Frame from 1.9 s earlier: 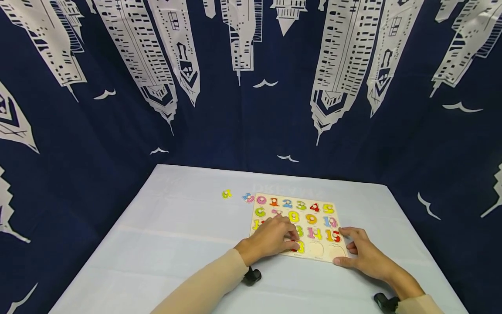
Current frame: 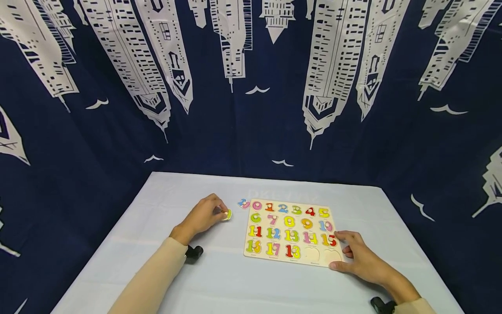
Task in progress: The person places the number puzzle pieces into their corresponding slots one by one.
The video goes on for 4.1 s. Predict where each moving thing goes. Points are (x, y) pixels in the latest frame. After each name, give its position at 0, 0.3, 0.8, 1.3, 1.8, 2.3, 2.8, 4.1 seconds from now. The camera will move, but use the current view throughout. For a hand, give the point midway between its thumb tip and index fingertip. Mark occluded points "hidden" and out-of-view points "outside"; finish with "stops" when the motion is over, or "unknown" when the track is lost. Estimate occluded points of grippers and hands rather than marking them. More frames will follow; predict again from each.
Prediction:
yellow and green number 19 piece: (227, 215) (248, 220) (292, 238) (314, 254) stops
blue and pink number 20 piece: (244, 203) (244, 203) (244, 203) (244, 203) (244, 203) (244, 203) (244, 203) (281, 216)
left hand: (233, 215) (254, 220) (298, 241) (319, 253) (312, 242) (268, 208) (250, 204) (287, 218)

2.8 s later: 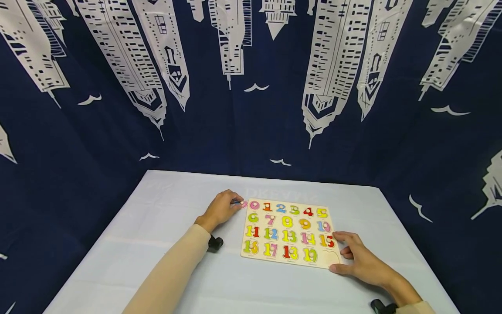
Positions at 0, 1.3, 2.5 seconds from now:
blue and pink number 20 piece: (242, 203) (279, 217) (333, 260)
left hand: (247, 204) (286, 218) (338, 257)

